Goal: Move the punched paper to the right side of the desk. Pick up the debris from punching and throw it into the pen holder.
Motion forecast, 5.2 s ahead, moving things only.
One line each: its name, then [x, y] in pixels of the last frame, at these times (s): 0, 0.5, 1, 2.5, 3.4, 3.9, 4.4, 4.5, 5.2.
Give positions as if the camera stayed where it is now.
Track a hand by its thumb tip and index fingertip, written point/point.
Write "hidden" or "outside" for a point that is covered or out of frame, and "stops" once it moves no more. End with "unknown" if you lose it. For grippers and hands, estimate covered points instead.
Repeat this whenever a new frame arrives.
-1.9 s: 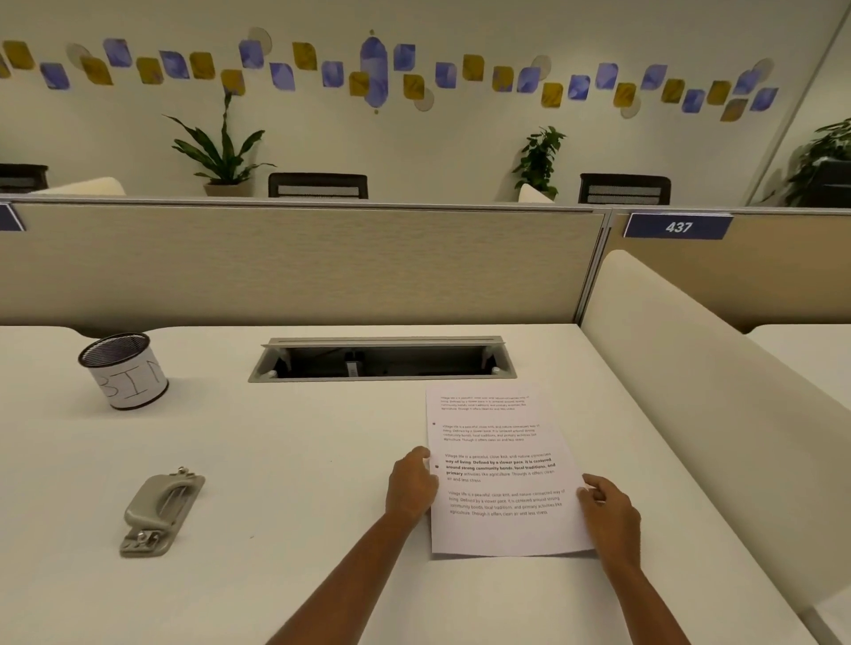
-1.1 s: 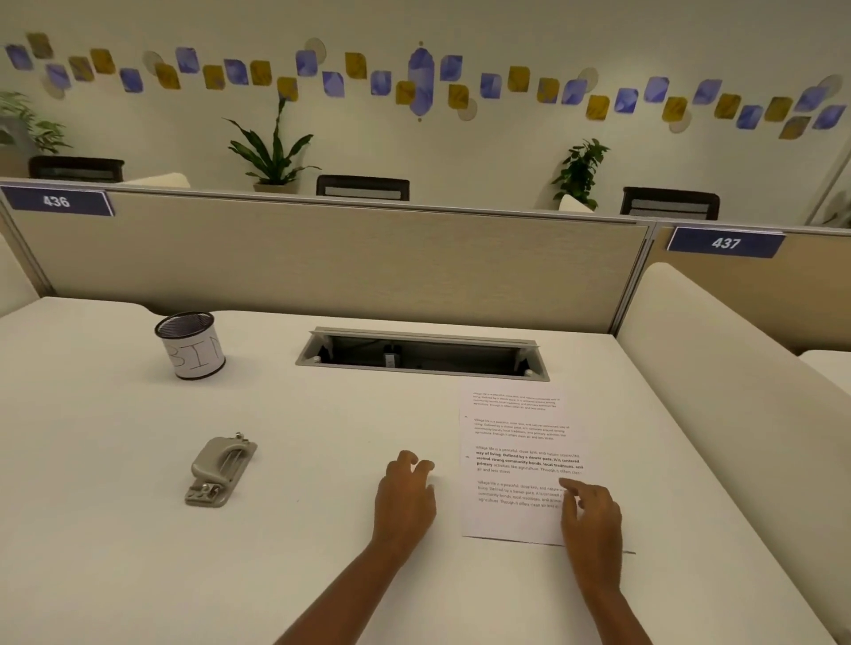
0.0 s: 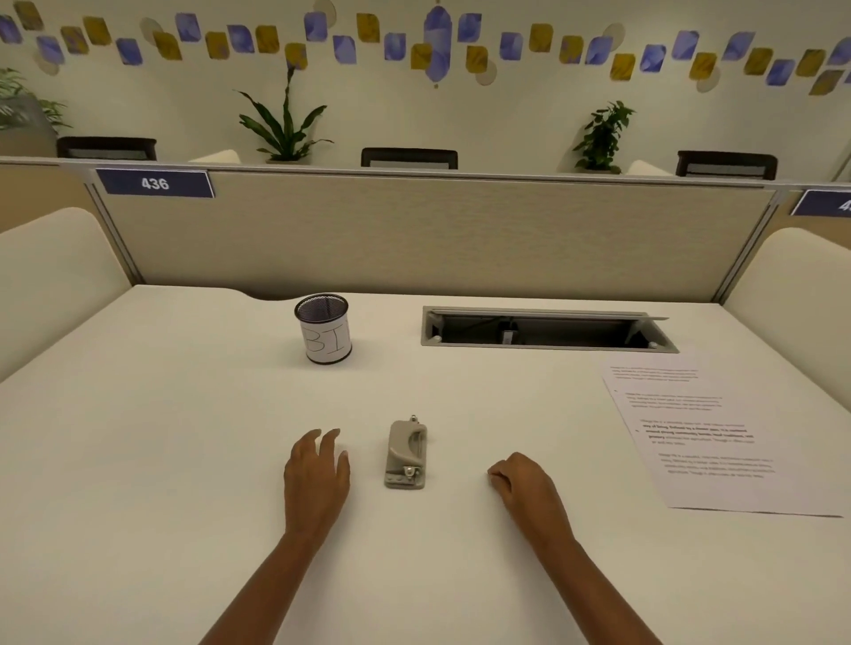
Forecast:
tiny white paper scrap: hidden hidden [496, 468] [329, 282] hidden hidden hidden hidden hidden
left hand: [340, 457]/[332, 435] [333, 456]/[327, 442] [333, 461]/[329, 449] [345, 405]/[342, 382] stops
right hand: [500, 468]/[493, 472] [500, 465]/[497, 475] [509, 473]/[505, 482] [335, 281]/[336, 291] [416, 344]/[416, 351] [492, 384]/[487, 388] [484, 384]/[486, 384] [484, 384]/[486, 383] [483, 383]/[483, 389]

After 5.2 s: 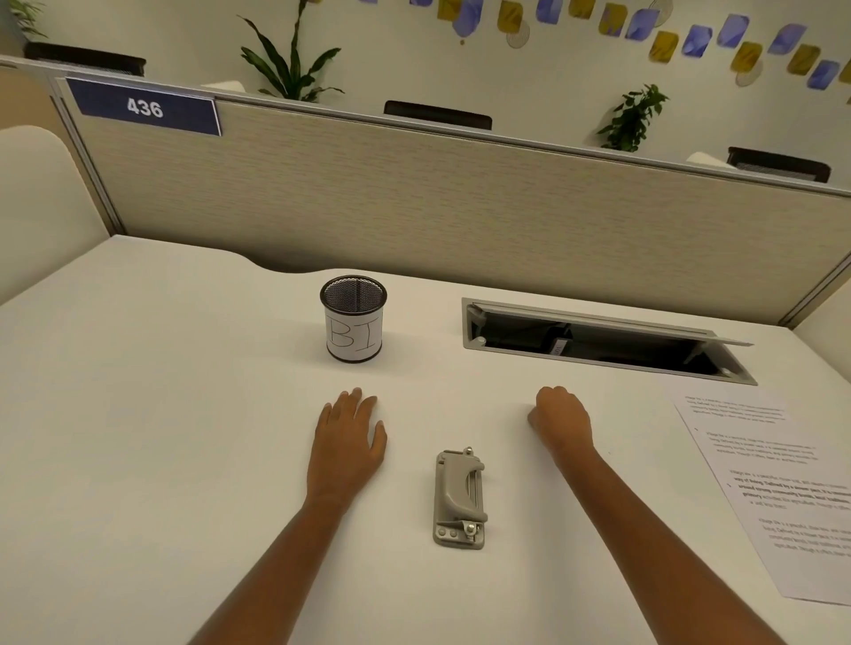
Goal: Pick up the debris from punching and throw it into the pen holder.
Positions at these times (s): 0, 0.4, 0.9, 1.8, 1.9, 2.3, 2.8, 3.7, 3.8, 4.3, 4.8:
right hand: [542, 405]/[543, 413] [556, 407]/[550, 415] [552, 410]/[543, 407] [551, 435]/[540, 431] [549, 432]/[540, 433] [547, 428]/[539, 429] [538, 426]/[535, 419] [540, 425]/[533, 432] [543, 421]/[535, 427] [540, 427]/[537, 426] [536, 425]/[538, 422]

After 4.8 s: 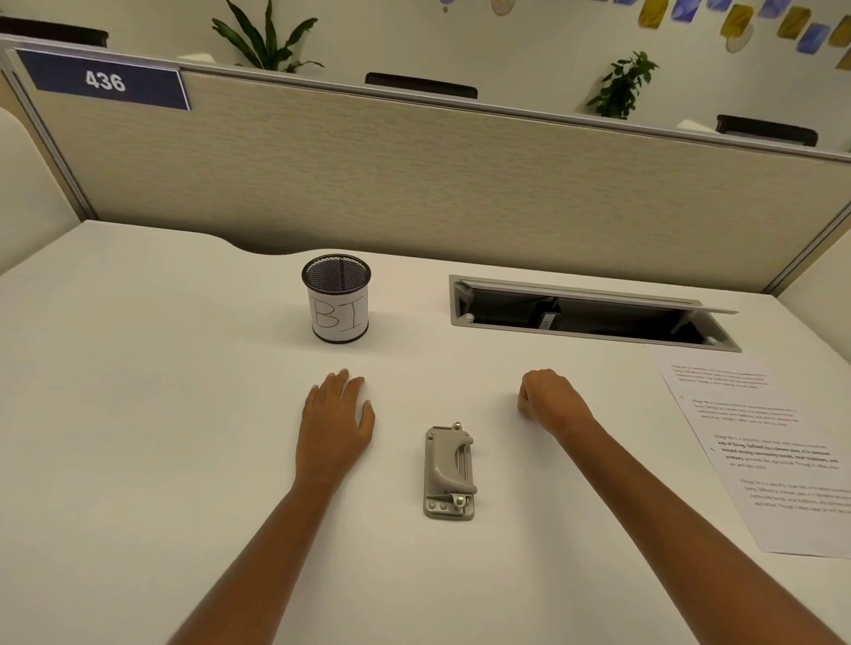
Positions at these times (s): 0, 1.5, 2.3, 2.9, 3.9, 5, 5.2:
tiny white paper scrap: [521, 398] [357, 259] hidden hidden hidden hidden hidden
left hand: [361, 406]/[355, 379] [365, 400]/[360, 369] [379, 427]/[365, 388] [378, 439]/[369, 398] [382, 438]/[369, 404] [374, 438]/[369, 405] [374, 437]/[369, 404]
right hand: [524, 398]/[526, 396] [371, 259]/[354, 260] [578, 463]/[561, 454] [627, 438]/[604, 419] [620, 431]/[616, 440] [617, 422]/[621, 434] [614, 428]/[622, 443]

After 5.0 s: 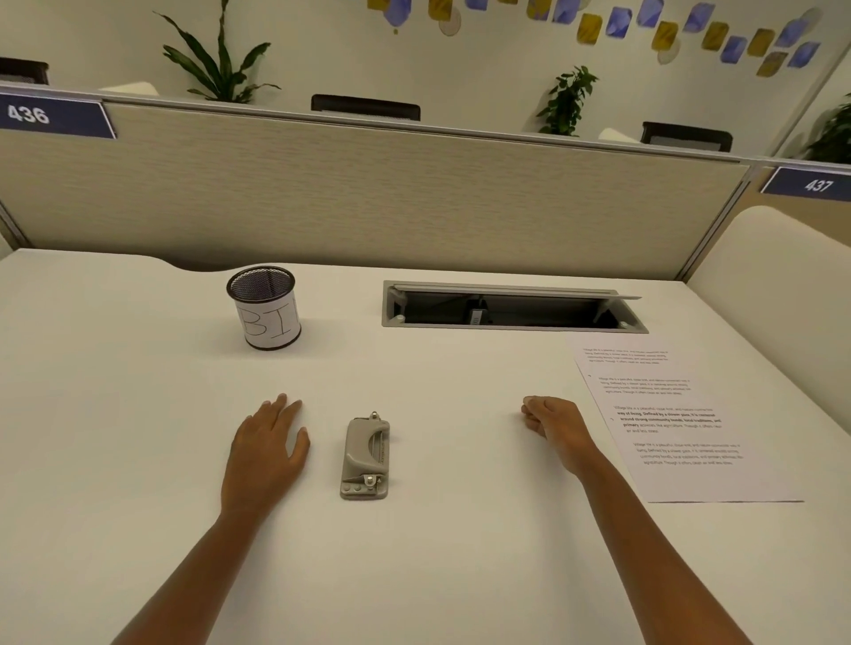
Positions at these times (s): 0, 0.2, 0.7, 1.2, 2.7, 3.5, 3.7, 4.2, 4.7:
tiny white paper scrap: hidden hidden hidden hidden [472, 393] [266, 266] [272, 268] [282, 273] hidden
left hand: [298, 434]/[295, 404] [299, 433]/[295, 403] [299, 433]/[293, 403] [299, 434]/[293, 404] [299, 432]/[294, 404] [305, 440]/[301, 406] [309, 465]/[303, 429] [309, 459]/[301, 425] [300, 426]/[296, 396]
right hand: [525, 401]/[526, 411] [522, 407]/[525, 419] [520, 402]/[513, 408] [509, 405]/[507, 404] [469, 386]/[467, 394] [280, 271]/[271, 277] [281, 269]/[279, 284] [294, 278]/[284, 278] [433, 383]/[421, 379]

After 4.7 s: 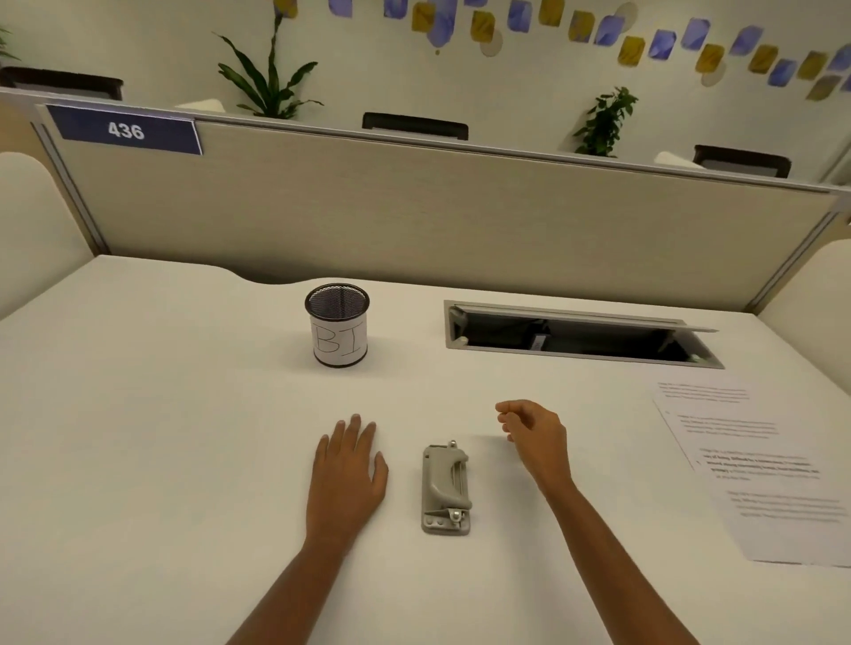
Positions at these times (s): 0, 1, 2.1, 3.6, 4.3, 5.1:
tiny white paper scrap: hidden hidden [631, 463] [373, 287] hidden hidden
right hand: [512, 413]/[497, 408] [589, 444]/[588, 442] [628, 464]/[631, 470] [377, 289]/[372, 291] [609, 454]/[597, 451] [594, 432]/[588, 426]

